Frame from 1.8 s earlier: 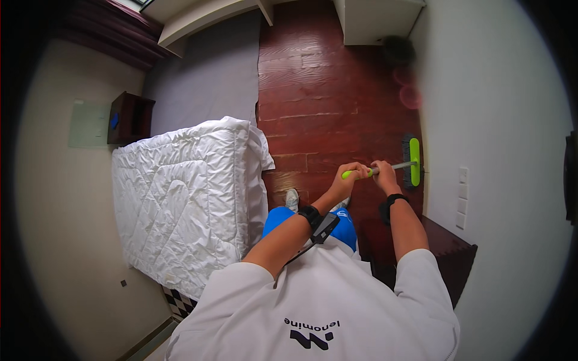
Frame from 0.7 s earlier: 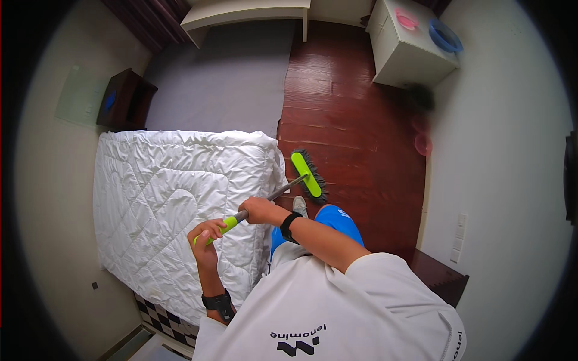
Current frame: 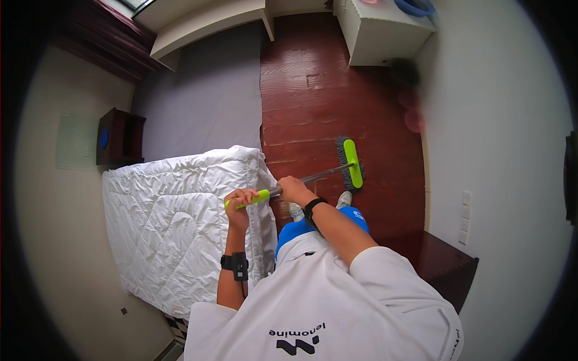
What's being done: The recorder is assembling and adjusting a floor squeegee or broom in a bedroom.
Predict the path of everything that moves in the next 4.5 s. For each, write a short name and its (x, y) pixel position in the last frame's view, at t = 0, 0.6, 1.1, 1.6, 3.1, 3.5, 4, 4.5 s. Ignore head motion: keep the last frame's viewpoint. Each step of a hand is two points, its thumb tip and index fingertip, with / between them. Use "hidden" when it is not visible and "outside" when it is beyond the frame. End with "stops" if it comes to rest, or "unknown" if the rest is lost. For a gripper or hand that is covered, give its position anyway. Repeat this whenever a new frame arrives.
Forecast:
lime green flat mop with gray pole: (350, 165) (429, 169) (386, 164) (252, 147) (356, 119) (272, 125) (266, 106) (351, 69)
left hand: (240, 200)/(244, 205) (398, 178)/(396, 182) (332, 163)/(334, 175) (160, 215)/(173, 218) (295, 126)/(303, 140) (173, 164)/(185, 170) (163, 151)/(173, 156) (263, 79)/(270, 87)
right hand: (282, 193)/(280, 190) (392, 177)/(390, 171) (346, 170)/(343, 162) (219, 201)/(217, 201) (326, 139)/(324, 130) (232, 161)/(226, 158) (224, 151)/(222, 150) (303, 102)/(302, 95)

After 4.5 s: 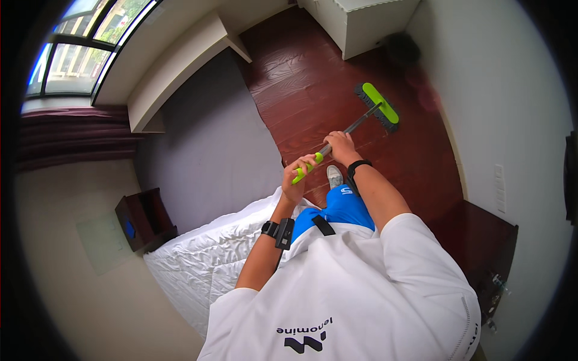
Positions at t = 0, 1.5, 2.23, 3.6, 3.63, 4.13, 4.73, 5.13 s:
lime green flat mop with gray pole: (377, 106) (316, 71) (384, 19) (379, 59) (376, 64) (338, 157) (427, 179) (468, 174)
left hand: (293, 172)/(304, 175) (225, 64)/(227, 75) outside/(311, 1) (351, 72)/(349, 79) (347, 80)/(347, 88) (287, 251)/(302, 253) (362, 212)/(373, 220) (455, 181)/(453, 190)
right hand: (331, 150)/(327, 143) (275, 85)/(273, 78) (335, 32)/(333, 28) (348, 92)/(343, 90) (346, 98)/(341, 96) (312, 209)/(309, 209) (370, 193)/(368, 193) (430, 170)/(429, 170)

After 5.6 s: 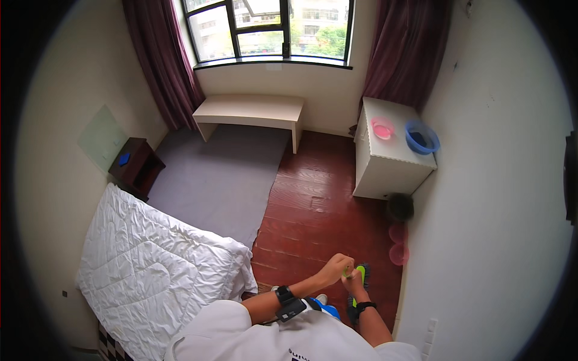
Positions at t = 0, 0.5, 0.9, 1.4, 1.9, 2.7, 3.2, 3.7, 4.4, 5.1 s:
lime green flat mop with gray pole: (359, 276) (271, 258) (281, 261) (342, 269) (346, 271) (343, 272) (343, 271) (337, 273) (314, 272) (291, 289)
left hand: (349, 263)/(344, 273) (232, 267)/(235, 275) (242, 268)/(243, 274) (334, 282)/(329, 285) (346, 279)/(339, 283) (338, 277)/(331, 284) (334, 275)/(328, 280) (320, 274)/(315, 281) (297, 272)/(295, 280) (228, 282)/(230, 289)
right hand: (340, 273)/(340, 272) (249, 274)/(248, 273) (258, 277)/(259, 274) (330, 279)/(332, 278) (338, 278)/(341, 277) (333, 279)/(335, 279) (331, 274)/(333, 276) (323, 276)/(323, 277) (306, 272)/(309, 274) (259, 289)/(258, 288)

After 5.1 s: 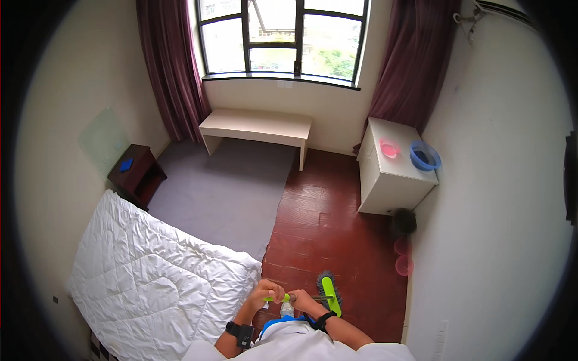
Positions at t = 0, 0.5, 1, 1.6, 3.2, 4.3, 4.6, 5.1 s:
lime green flat mop with gray pole: (329, 296) (395, 321) (412, 335) (359, 340) outside outside outside outside
left hand: (274, 293)/(274, 301) (356, 317)/(353, 322) (391, 340)/(387, 343) (348, 349)/(342, 352) outside outside outside outside
right hand: (289, 300)/(288, 300) (353, 319)/(350, 317) (381, 332)/(382, 330) (339, 337)/(339, 335) outside outside/(333, 358) outside/(281, 360) outside

